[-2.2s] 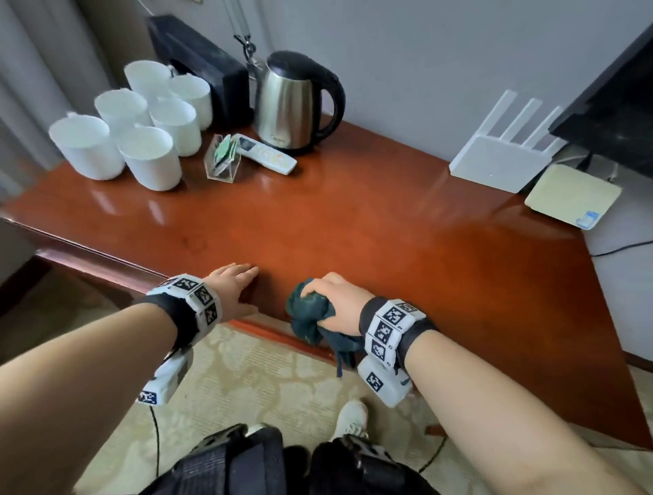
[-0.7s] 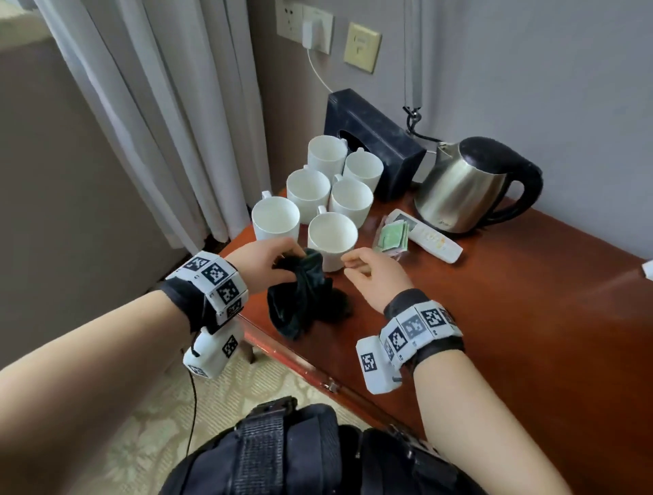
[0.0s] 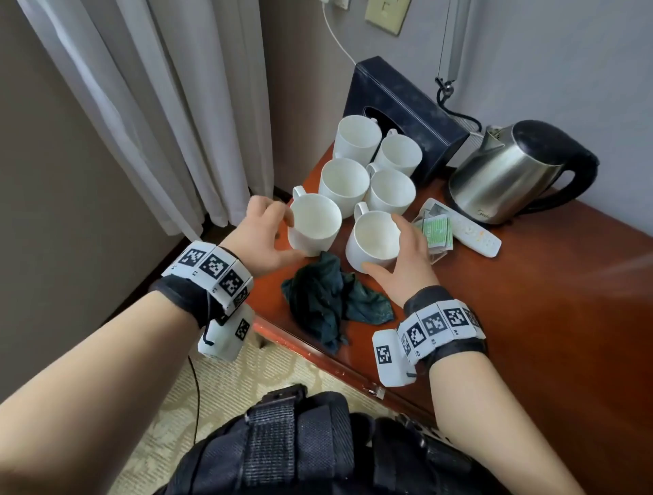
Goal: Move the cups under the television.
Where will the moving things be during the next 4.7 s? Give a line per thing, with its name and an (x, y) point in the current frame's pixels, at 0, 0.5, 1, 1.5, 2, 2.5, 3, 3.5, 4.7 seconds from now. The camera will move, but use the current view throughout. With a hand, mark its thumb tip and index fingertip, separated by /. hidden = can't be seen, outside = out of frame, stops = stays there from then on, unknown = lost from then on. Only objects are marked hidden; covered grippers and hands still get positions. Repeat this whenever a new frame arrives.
white cup: (313, 223) (325, 222) (319, 218) (464, 249) outside outside outside outside outside
white cup: (374, 241) (371, 238) (397, 236) (566, 284) outside outside outside outside outside
left hand: (306, 253)/(294, 222) (333, 247)/(328, 190) (328, 232)/(334, 180) (474, 283)/(494, 210) outside outside outside outside outside
right hand: (364, 263)/(389, 214) (354, 253)/(389, 202) (378, 248)/(422, 195) (530, 297)/(605, 223) outside outside outside outside outside

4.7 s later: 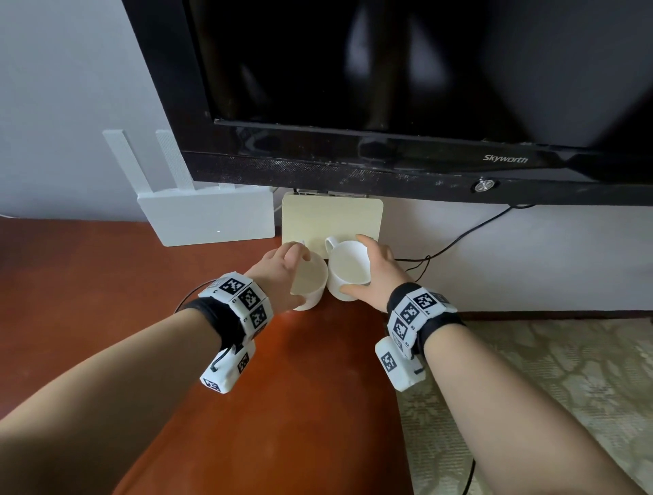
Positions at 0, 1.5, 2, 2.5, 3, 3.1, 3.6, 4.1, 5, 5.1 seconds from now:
left hand: (304, 298)/(307, 255) outside outside outside outside outside outside unknown
right hand: (342, 286)/(357, 235) outside outside outside outside outside outside outside outside outside

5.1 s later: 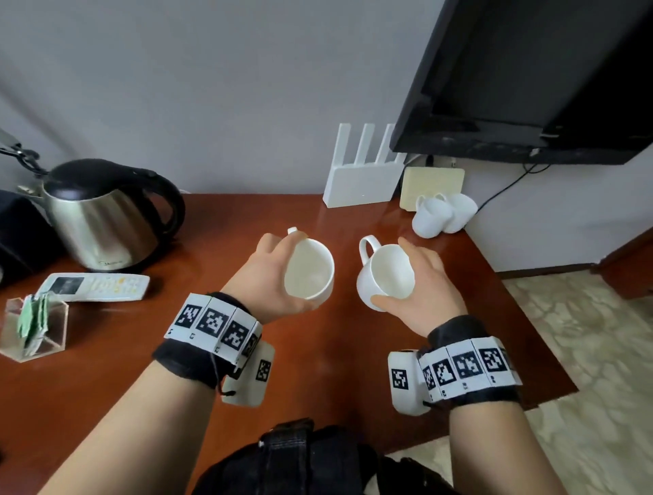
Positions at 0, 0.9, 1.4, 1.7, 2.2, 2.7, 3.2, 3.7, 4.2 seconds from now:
white cup: (308, 272) (435, 256) (452, 244) stops
white cup: (386, 276) (484, 255) (478, 238) stops
left hand: (321, 303)/(307, 231) (453, 270)/(427, 232) (475, 254)/(439, 225) (471, 254)/(440, 220) (469, 244)/(444, 210) (430, 248)/(416, 207) (260, 314)/(242, 256) (61, 424)/(23, 349) outside
right hand: (371, 297)/(398, 237) (487, 267)/(483, 230) (480, 250)/(477, 220) (484, 248)/(479, 214) (484, 238)/(482, 206) (445, 238)/(440, 198) (294, 280)/(282, 245) (157, 343)/(135, 300) outside

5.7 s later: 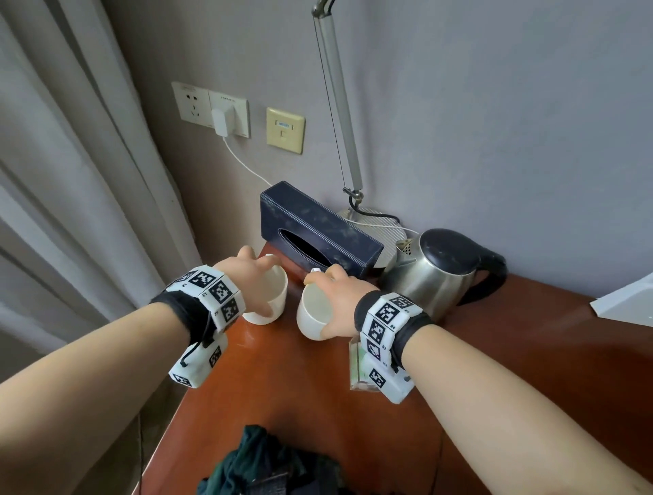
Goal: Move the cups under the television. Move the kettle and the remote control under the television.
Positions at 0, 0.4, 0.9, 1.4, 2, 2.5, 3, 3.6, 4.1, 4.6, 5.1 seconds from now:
white cup: (265, 294) (324, 309) (607, 440) outside outside outside outside stops
white cup: (315, 310) (394, 331) outside outside outside outside outside outside stops
left hand: (273, 309)/(276, 259) (342, 335)/(342, 260) outside/(635, 383) outside outside outside outside outside outside outside/(619, 408) (502, 372)/(467, 306)
right hand: (324, 332)/(309, 284) (404, 372)/(387, 294) outside outside outside outside outside outside outside outside (615, 362)/(587, 319)

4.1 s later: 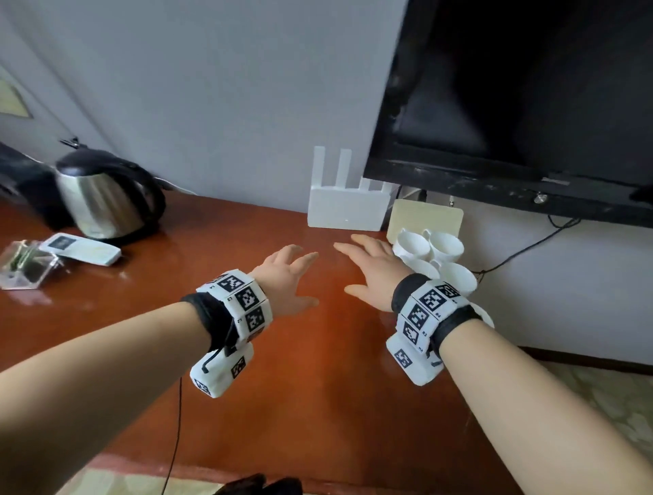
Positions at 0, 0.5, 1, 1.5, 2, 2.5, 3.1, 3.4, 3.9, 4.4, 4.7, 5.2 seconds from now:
steel kettle with black handle: (104, 194) (104, 194) (104, 194) (104, 194) (119, 197) (146, 189) (241, 223) (292, 233) (334, 227) (347, 231) stops
left hand: (323, 296)/(320, 245) (87, 271)/(90, 225) (15, 216)/outside (63, 193)/(69, 149) (78, 197)/(89, 149) (84, 175)/(118, 129) (191, 215)/(215, 154) (265, 230)/(272, 170) (318, 226)/(324, 177) (336, 222)/(341, 181) (337, 222)/(341, 179) (271, 220)/(277, 172)
right hand: (348, 284)/(338, 239) (171, 249)/(166, 212) (122, 203)/(125, 180) (125, 186)/(139, 161) (145, 185)/(156, 172) (174, 178)/(181, 162) (272, 215)/(275, 193) (326, 222)/(324, 198) (367, 213)/(362, 194) (381, 217)/(376, 198) (379, 211)/(377, 194) (300, 200)/(300, 166)

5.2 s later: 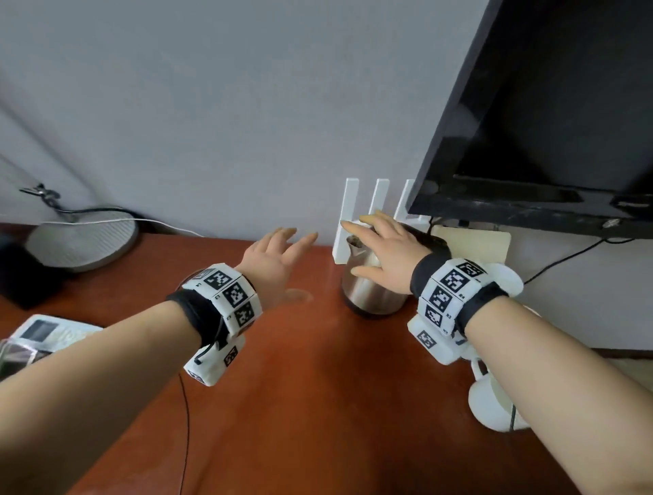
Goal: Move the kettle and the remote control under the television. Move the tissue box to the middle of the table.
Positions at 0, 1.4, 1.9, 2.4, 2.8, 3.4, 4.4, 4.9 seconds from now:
white remote control: (56, 333) (57, 331) (206, 306) (411, 354) (437, 356) (441, 348) (338, 371) hidden
clear holder with green tea bags: (18, 357) outside (115, 338) (352, 376) (408, 376) (423, 364) (327, 382) hidden
left hand: (315, 291)/(315, 226) outside/(28, 326) (134, 358)/(153, 287) (352, 390)/(358, 330) (400, 394)/(401, 338) (409, 384)/(408, 317) (12, 293)/outside outside
right hand: (352, 265)/(344, 218) (80, 355)/(102, 315) (224, 337)/(239, 296) (402, 379)/(423, 359) (420, 377)/(446, 359) (439, 367)/(444, 343) (74, 291)/(96, 237) outside

